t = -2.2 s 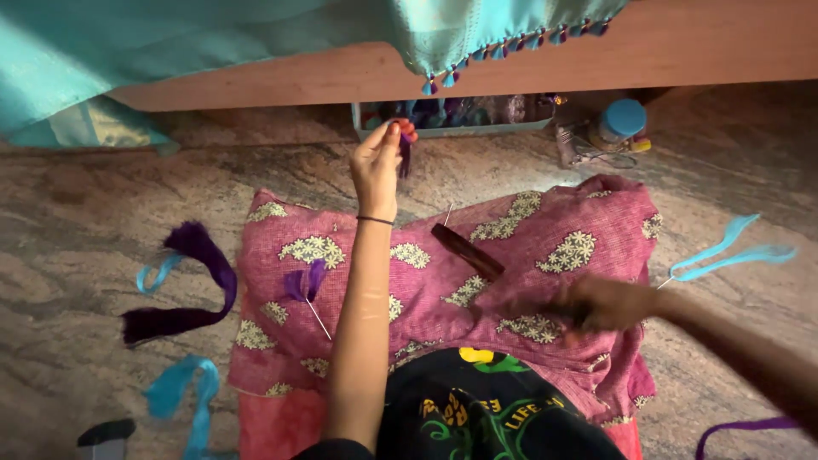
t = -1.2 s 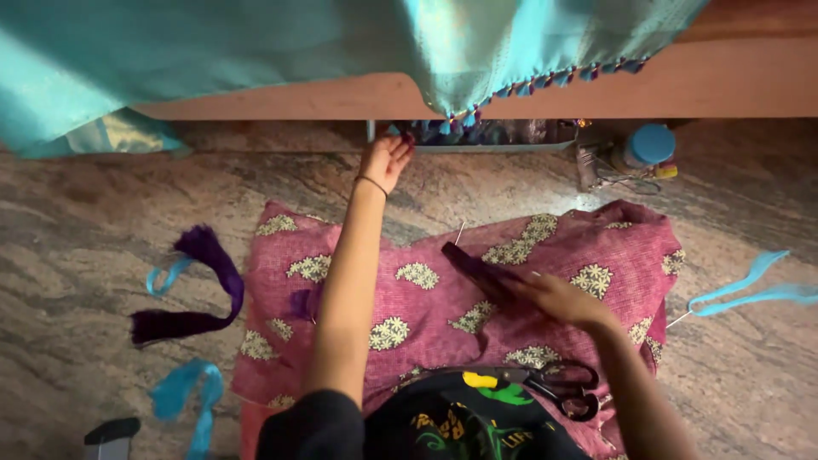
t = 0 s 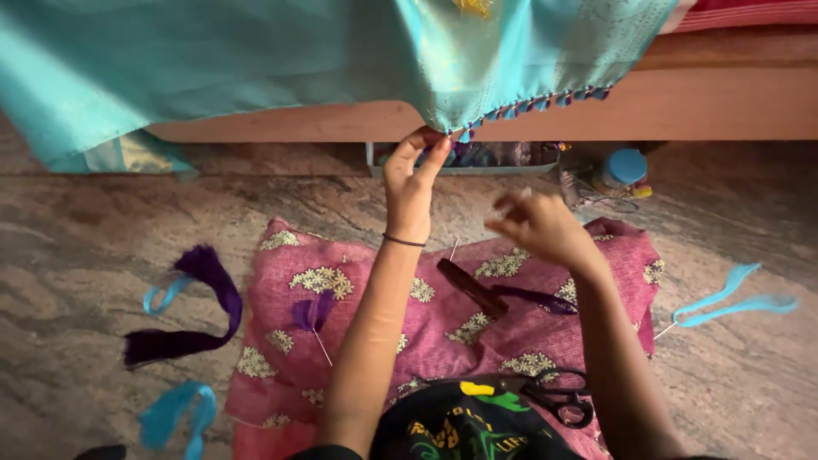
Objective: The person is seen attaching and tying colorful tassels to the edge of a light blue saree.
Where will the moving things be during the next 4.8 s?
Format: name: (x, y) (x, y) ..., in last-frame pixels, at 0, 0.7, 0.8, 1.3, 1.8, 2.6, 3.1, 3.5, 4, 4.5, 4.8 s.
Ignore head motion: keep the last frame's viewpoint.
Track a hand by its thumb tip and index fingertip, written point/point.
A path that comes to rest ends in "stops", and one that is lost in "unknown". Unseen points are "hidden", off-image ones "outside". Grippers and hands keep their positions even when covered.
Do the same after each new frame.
light blue saree with tassels: (326, 57) (339, 45) (345, 44) (349, 58) (352, 60) (365, 53) (363, 53) (369, 56) (377, 53) (385, 61) (376, 63)
left hand: (446, 143)/(446, 138) (461, 135)/(466, 128) (464, 135)/(469, 126) (443, 131)/(447, 117) (448, 131)/(452, 128) (465, 142)/(466, 138) (450, 144)/(459, 133) (487, 141)/(486, 131) (472, 140)/(467, 127) (425, 146)/(469, 125) (457, 143)/(477, 125)
right hand: (490, 221)/(498, 206) (514, 125)/(508, 104) (508, 130)/(511, 102) (498, 139)/(508, 110) (480, 133)/(493, 112) (512, 132)/(518, 104) (523, 137)/(524, 129) (570, 114)/(559, 112) (573, 115)/(562, 115) (584, 109)/(576, 122) (581, 108)/(574, 117)

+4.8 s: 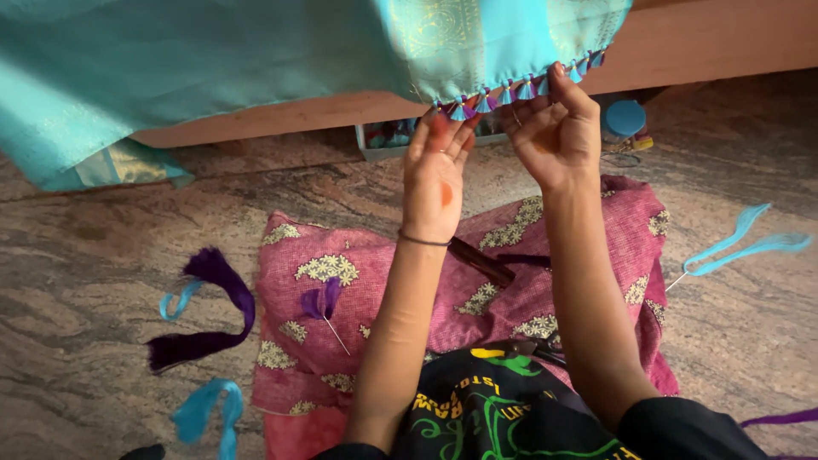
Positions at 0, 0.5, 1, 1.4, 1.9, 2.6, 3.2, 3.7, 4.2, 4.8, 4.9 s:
left hand: (436, 123)/(456, 101) (459, 119)/(461, 112) (486, 107)/(491, 98) (399, 113)/(451, 94) (429, 111)/(433, 116) (422, 120)/(429, 110) (432, 125)/(431, 115) (405, 117)/(412, 123) (419, 110)/(428, 112) (439, 122)/(440, 114) (439, 123)/(441, 114)
right hand: (561, 70)/(555, 81) (553, 73)/(542, 75) (553, 73)/(544, 69) (566, 67)/(558, 63) (497, 104)/(490, 108) (481, 118)/(479, 109) (462, 137)/(473, 133) (459, 113)/(457, 112) (448, 107)/(443, 103) (518, 90)/(506, 94) (507, 94)/(506, 89)

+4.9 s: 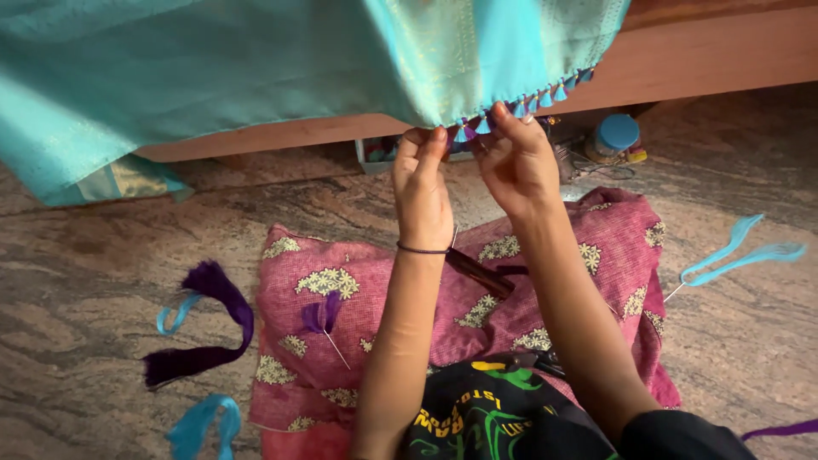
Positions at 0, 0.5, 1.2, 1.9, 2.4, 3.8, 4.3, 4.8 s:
light blue saree with tassels: (325, 63) (326, 57) (327, 52) (329, 49) (329, 43) (322, 81) (136, 225) hidden
long purple thread bundle with needle: (514, 271) (514, 271) (514, 271) (514, 271) (514, 271) (514, 271) (533, 272) (481, 237)
left hand: (439, 132)/(441, 124) (460, 130)/(459, 122) (402, 148)/(431, 121) (472, 118)/(481, 115) (489, 122)/(485, 123) (442, 133)/(436, 114) (271, 308)/(271, 303) (358, 343)/(352, 350)
right hand: (505, 105)/(504, 101) (491, 119)/(493, 102) (582, 83)/(564, 91) (608, 70)/(598, 72) (606, 75)/(598, 75) (602, 80)/(594, 88) (600, 290)/(608, 281) (525, 241)/(526, 240)

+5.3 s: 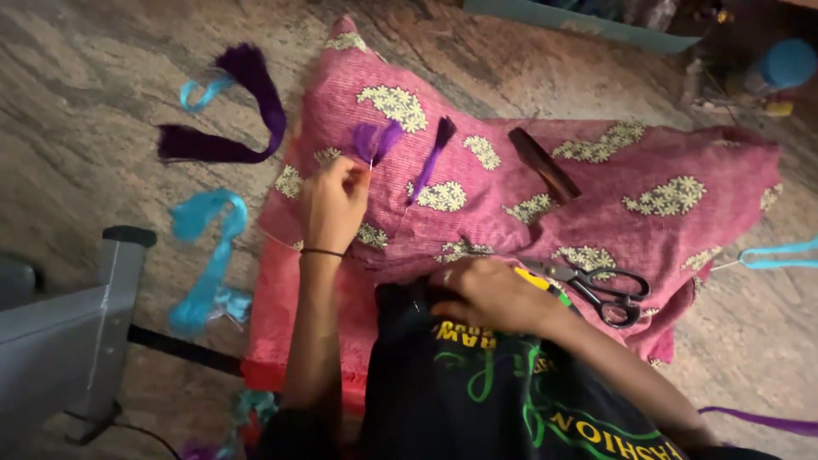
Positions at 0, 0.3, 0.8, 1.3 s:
long purple thread bundle with needle: (432, 158) (441, 159) (453, 170) (388, 182)
left hand: (372, 172)/(363, 173) (418, 214)/(400, 214) (421, 232)/(405, 227) (364, 242)/(352, 250)
right hand: (437, 314)/(433, 283) (490, 285)/(485, 265) (695, 238)/(694, 226) (670, 231)/(677, 244)

